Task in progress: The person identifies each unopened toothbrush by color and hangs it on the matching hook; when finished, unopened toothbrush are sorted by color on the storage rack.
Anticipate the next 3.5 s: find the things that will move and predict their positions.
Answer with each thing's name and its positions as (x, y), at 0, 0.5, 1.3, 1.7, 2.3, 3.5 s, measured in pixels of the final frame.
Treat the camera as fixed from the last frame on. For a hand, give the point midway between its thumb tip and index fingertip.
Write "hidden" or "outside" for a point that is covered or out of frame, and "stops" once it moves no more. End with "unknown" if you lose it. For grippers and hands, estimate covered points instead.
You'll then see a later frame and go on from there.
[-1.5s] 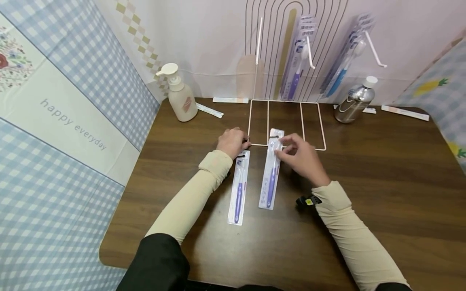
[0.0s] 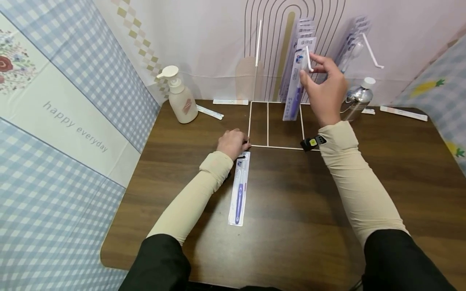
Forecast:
packaged purple toothbrush: (298, 81) (296, 72) stops
packaged purple toothbrush: (240, 188) (240, 188) (240, 188) (240, 188) (242, 188) (313, 109)
right hand: (308, 63) (307, 62) (256, 143) (247, 162) (250, 164) (324, 84)

